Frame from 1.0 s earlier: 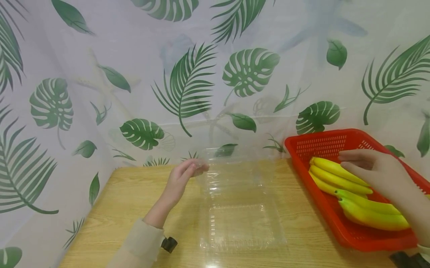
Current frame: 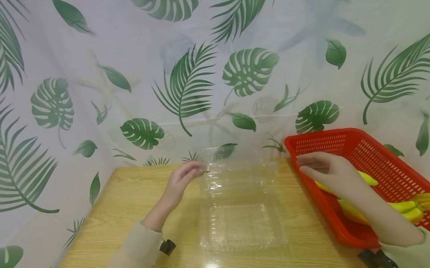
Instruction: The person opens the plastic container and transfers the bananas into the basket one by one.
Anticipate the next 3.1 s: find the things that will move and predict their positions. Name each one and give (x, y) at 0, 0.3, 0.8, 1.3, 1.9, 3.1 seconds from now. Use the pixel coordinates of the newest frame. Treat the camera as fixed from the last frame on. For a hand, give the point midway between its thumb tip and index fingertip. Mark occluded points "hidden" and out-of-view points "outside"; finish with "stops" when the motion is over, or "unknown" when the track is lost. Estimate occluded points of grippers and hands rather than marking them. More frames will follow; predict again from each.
left hand: (209, 165) (209, 168) (208, 174) (210, 179) (212, 186) (213, 211)
right hand: (297, 161) (290, 162) (283, 167) (278, 174) (276, 183) (277, 196)

